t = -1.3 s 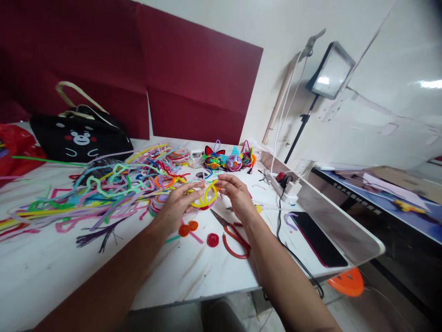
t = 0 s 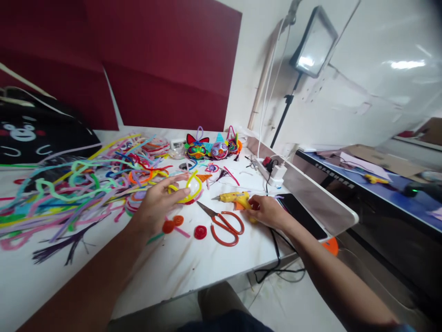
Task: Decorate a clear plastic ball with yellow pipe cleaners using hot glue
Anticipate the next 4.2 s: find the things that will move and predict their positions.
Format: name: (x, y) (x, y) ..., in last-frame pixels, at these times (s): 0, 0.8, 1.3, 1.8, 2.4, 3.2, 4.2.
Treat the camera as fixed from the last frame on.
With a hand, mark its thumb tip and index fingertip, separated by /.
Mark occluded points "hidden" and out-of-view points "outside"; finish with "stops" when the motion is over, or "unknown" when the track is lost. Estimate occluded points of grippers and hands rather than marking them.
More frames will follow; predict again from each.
yellow hot glue gun: (237, 199) (243, 180) (246, 183) (234, 189) stops
right hand: (244, 212)/(247, 207) (253, 194)/(254, 199) (239, 204)/(237, 198) (229, 208)/(230, 203) (229, 211)/(232, 210) stops

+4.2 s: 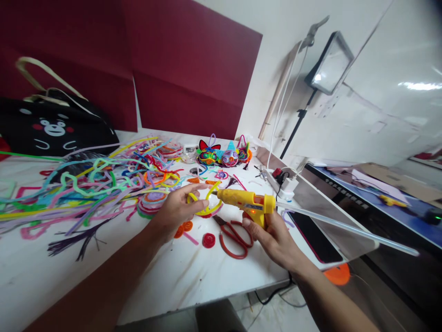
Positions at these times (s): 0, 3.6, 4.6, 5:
yellow hot glue gun: (249, 202) (255, 209) stops

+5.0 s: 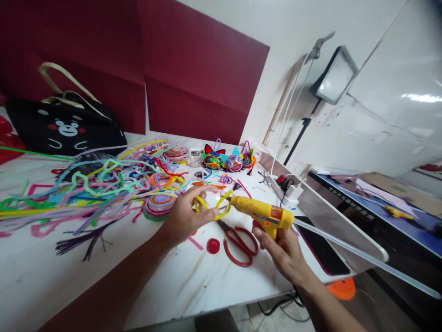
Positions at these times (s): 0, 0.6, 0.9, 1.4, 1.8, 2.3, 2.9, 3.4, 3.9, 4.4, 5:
yellow hot glue gun: (264, 214) (263, 216) (263, 216) (263, 214) (264, 212) (262, 206) (266, 188) (251, 207) (266, 222) stops
right hand: (255, 229)/(252, 228) (254, 233)/(250, 229) (255, 233)/(250, 229) (254, 229)/(251, 224) (254, 230)/(252, 224) (254, 226)/(250, 223) (262, 197)/(257, 202) (247, 213)/(248, 219) (240, 197)/(238, 186) (226, 191)/(226, 193) (225, 192)/(227, 194)

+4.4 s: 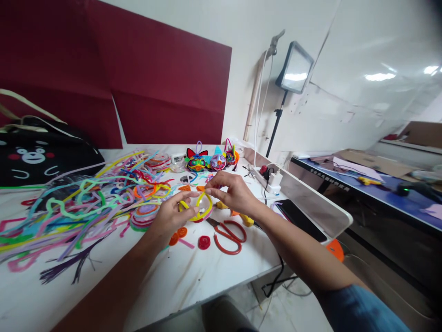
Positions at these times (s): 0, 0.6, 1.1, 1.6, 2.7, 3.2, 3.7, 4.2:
left hand: (200, 208)/(198, 195) (200, 209)/(197, 196) (198, 209)/(196, 196) (198, 209)/(196, 198) (199, 210)/(194, 196) (196, 211)/(193, 198) (197, 210)/(196, 195) (183, 192)/(186, 187)
right hand: (204, 191)/(206, 192) (206, 192)/(208, 193) (206, 193)/(209, 195) (203, 194)/(209, 195) (202, 198)/(206, 198) (201, 200)/(205, 199) (200, 200)/(208, 198) (204, 193)/(207, 193)

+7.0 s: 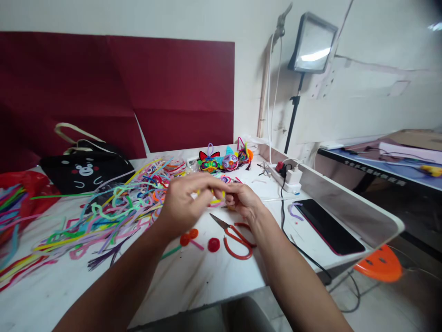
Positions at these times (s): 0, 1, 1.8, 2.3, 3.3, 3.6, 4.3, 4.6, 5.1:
clear plastic ball with yellow pipe cleaners: (214, 196) (206, 202) (203, 204) (202, 205) (194, 200) (195, 201) (197, 202) (199, 203) (207, 213)
red-handled scissors: (233, 235) (233, 235) (233, 235) (233, 235) (233, 235) (233, 235) (236, 233) (252, 225) (242, 229)
left hand: (212, 193)/(229, 198) (207, 197)/(208, 193) (205, 199)/(205, 197) (206, 199)/(204, 198) (198, 192)/(195, 191) (199, 193)/(196, 192) (200, 194)/(197, 193) (202, 196)/(200, 196) (211, 206)/(207, 205)

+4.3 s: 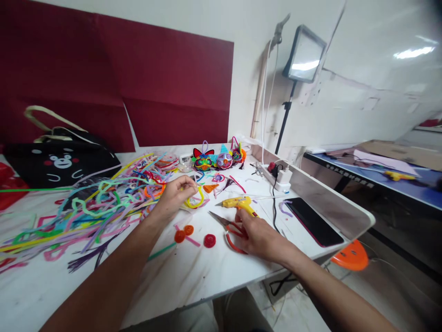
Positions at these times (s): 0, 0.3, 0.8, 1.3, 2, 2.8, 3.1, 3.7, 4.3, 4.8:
clear plastic ball with yellow pipe cleaners: (194, 197) (196, 198) (206, 208) (209, 210) (209, 211) (208, 209) (198, 199) stops
yellow hot glue gun: (238, 203) (238, 203) (238, 203) (238, 203) (238, 203) (238, 203) (238, 203) (238, 203) (239, 204) (248, 178)
red-handled scissors: (232, 229) (248, 220) (239, 223) (236, 222) (236, 224) (241, 221) (242, 231) (234, 238) stops
left hand: (198, 189)/(194, 188) (200, 191)/(198, 191) (210, 201)/(206, 200) (210, 204)/(209, 202) (214, 205)/(210, 204) (212, 202)/(207, 202) (203, 193)/(198, 193) stops
right hand: (239, 239)/(235, 227) (246, 227)/(241, 209) (234, 230)/(236, 218) (229, 229)/(232, 218) (226, 224)/(237, 228) (227, 218)/(242, 225) (241, 232)/(242, 229) (249, 220)/(246, 218) (243, 211)/(249, 211) (248, 193)/(254, 195)

